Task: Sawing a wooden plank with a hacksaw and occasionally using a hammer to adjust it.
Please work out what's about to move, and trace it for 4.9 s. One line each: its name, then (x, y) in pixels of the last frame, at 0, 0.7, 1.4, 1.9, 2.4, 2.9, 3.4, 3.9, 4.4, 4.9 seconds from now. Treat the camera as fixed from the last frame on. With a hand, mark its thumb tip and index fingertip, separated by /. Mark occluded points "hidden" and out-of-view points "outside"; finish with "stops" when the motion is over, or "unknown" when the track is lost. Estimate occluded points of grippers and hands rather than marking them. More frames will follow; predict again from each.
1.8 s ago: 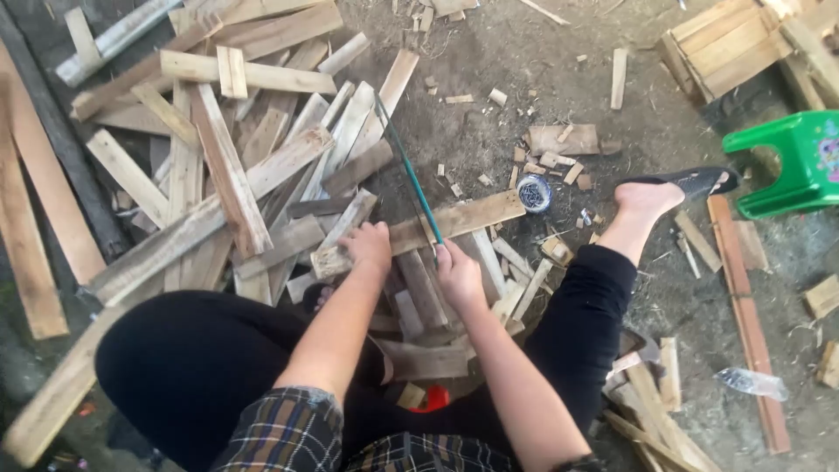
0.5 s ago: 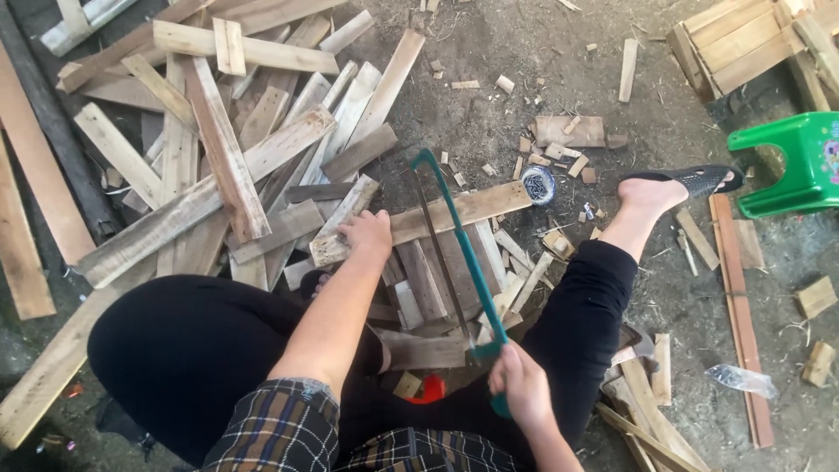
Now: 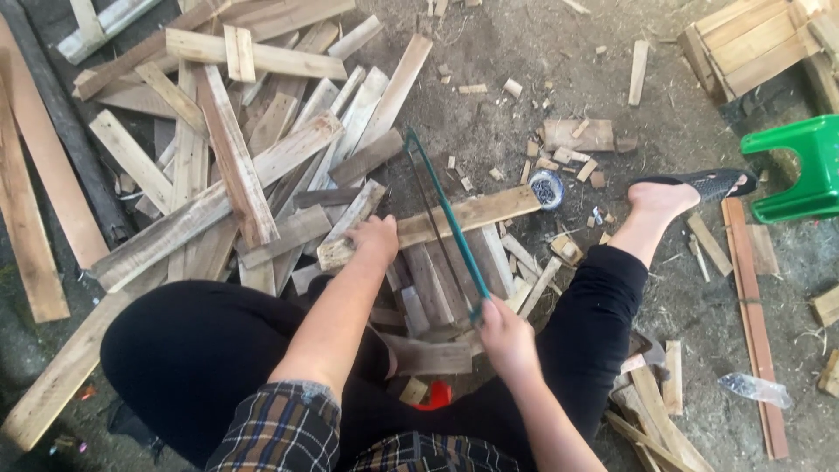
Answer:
green-framed hacksaw: (448, 226) (473, 285) (457, 249) (456, 246) (431, 179) (459, 242) (420, 180) (441, 213) (455, 257) (431, 201)
right hand: (488, 308)/(476, 305) (528, 393)/(515, 376) (498, 349)/(483, 353) (491, 334)/(482, 338) (460, 249)/(451, 246) (507, 323)/(495, 361) (447, 258)/(443, 249) (471, 296)/(461, 285) (497, 352)/(479, 345) (457, 283)/(451, 276)

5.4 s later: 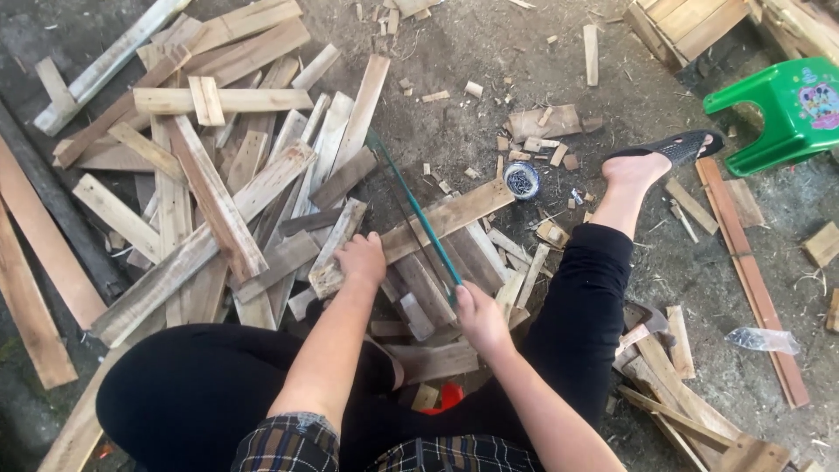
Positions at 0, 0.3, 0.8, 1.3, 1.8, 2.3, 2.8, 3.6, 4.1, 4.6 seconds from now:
green-framed hacksaw: (417, 216) (435, 240) (439, 254) (430, 241) (404, 211) (412, 215) (428, 214) (436, 249) stops
left hand: (372, 242)/(371, 246) (373, 251)/(370, 244) (372, 254)/(369, 244) (367, 244)/(364, 239) (366, 245)/(363, 239) (388, 267)/(371, 239) (378, 236)/(377, 235) (383, 253)/(374, 227) stops
right hand: (460, 291)/(452, 284) (486, 326)/(472, 326) (491, 342)/(478, 335) (479, 305)/(470, 303) (442, 280)/(439, 276) (456, 306)/(451, 288) (474, 309)/(462, 291) (486, 337)/(473, 325) stops

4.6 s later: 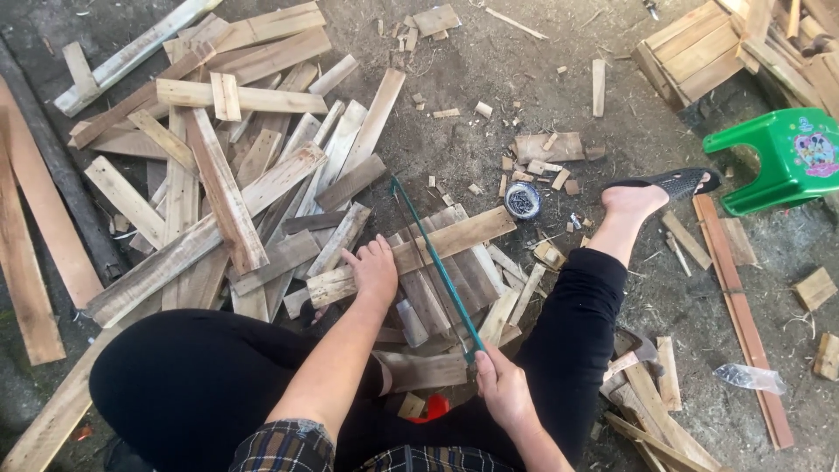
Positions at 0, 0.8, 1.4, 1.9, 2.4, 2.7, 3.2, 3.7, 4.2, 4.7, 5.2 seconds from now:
green-framed hacksaw: (438, 265) (441, 258) (446, 269) (448, 270) (430, 245) (429, 244) (429, 244) (431, 230) stops
left hand: (383, 262)/(377, 236) (395, 270)/(382, 243) (398, 244)/(395, 239) (406, 258)/(402, 258) (402, 260)/(397, 256) (401, 256)/(398, 244) (384, 268)/(382, 232) (368, 268)/(366, 240) (371, 285)/(360, 260) (375, 276)/(366, 245) (398, 267)/(393, 237)
right hand: (480, 356)/(470, 343) (483, 355)/(473, 340) (491, 380)/(484, 359) (502, 357)/(490, 365) (469, 332)/(460, 323) (466, 330)/(460, 317) (468, 335)/(462, 318) (469, 319)/(460, 306) (472, 323)/(465, 309) (469, 315)/(463, 303) (473, 326)/(468, 312)

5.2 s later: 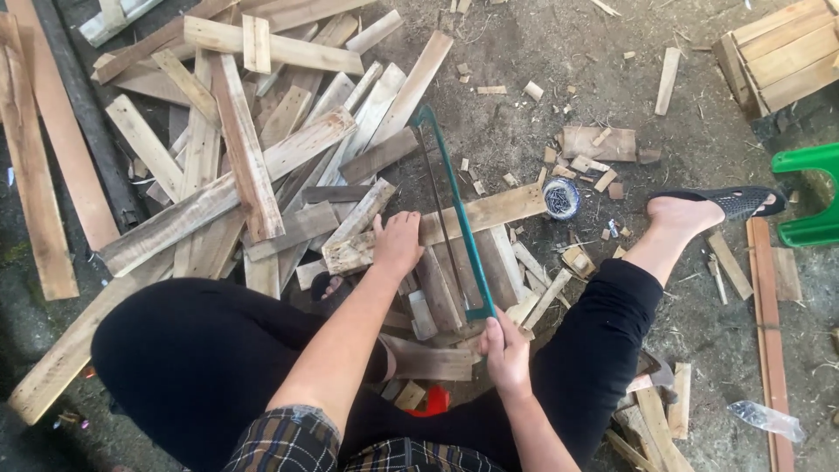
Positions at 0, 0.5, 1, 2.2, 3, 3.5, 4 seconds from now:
green-framed hacksaw: (455, 214) (455, 226) (463, 245) (463, 251) (446, 209) (464, 255) (473, 204)
light brown wooden plank with saw cut: (437, 227) (436, 225) (436, 225) (437, 224) (436, 229) (435, 227) (461, 209)
left hand: (418, 248)/(417, 215) (412, 234)/(418, 215) (418, 243)/(418, 219) (420, 236)/(418, 209) (416, 235)/(415, 213) (414, 238)/(418, 217) (439, 232)/(444, 198)
right hand: (490, 323)/(486, 306) (490, 331)/(484, 312) (501, 351)/(496, 327) (497, 358)/(491, 346) (472, 296)/(471, 284) (497, 357)/(492, 339) (496, 303)/(494, 284)

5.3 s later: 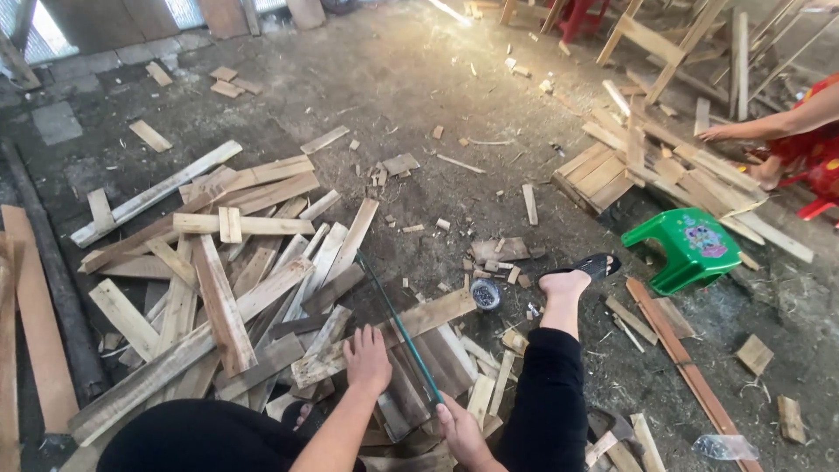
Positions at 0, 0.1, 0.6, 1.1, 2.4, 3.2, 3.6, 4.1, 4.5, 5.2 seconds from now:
green-framed hacksaw: (400, 330) (400, 331) (390, 325) (382, 295) (410, 338) (420, 339) (421, 345) (424, 350) (419, 340) (414, 344)
left hand: (377, 360)/(373, 330) (375, 355)/(372, 327) (367, 372)/(366, 355) (370, 357)/(366, 331) (374, 344)/(372, 329) (380, 348)/(371, 328) (375, 344)/(369, 334) (375, 337)/(371, 333) stops
right hand: (440, 407)/(432, 394) (439, 409)/(433, 395) (429, 402)/(419, 402) (423, 369)/(413, 370) (465, 427)/(455, 416) (478, 427)/(466, 417) (476, 434)/(469, 419) (485, 447)/(472, 429) (476, 416)/(465, 415) (463, 427)/(455, 418)

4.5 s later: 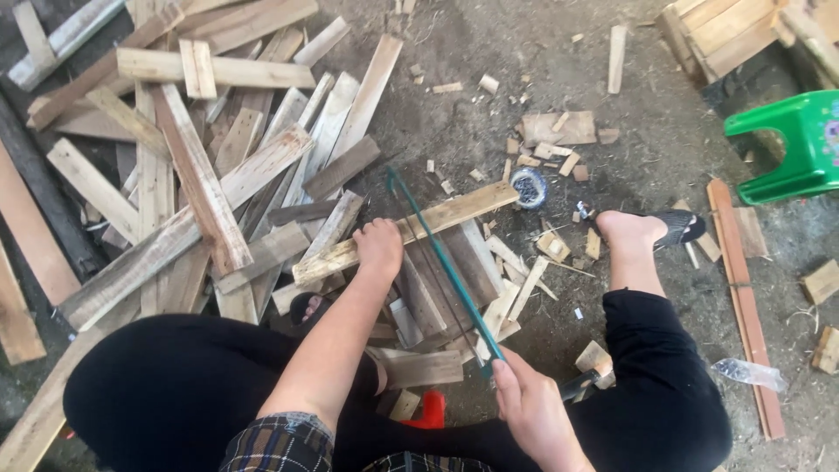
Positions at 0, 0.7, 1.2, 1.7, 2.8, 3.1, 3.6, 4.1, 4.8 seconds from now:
green-framed hacksaw: (444, 265) (439, 272) (440, 291) (431, 274) (434, 261) (435, 263) (418, 243) (409, 240) (417, 242)
light brown wooden plank with saw cut: (406, 231) (399, 236) (409, 239) (402, 243) (407, 240) (406, 239) (400, 241) (390, 240) (390, 240)
left hand: (387, 234)/(382, 228) (384, 235)/(380, 228) (392, 238)/(393, 235) (383, 251)/(384, 238) (381, 249)/(381, 235) (380, 245)/(381, 234) (365, 245)/(372, 255) (395, 363)/(390, 348) (386, 374)/(393, 354)
right hand: (500, 366)/(486, 355) (483, 375)/(475, 361) (467, 374)/(471, 360) (481, 376)/(482, 360) (471, 359)/(473, 334) (470, 362)/(474, 336) (460, 331)/(458, 315) (448, 330)/(450, 310) (453, 333)/(454, 313)

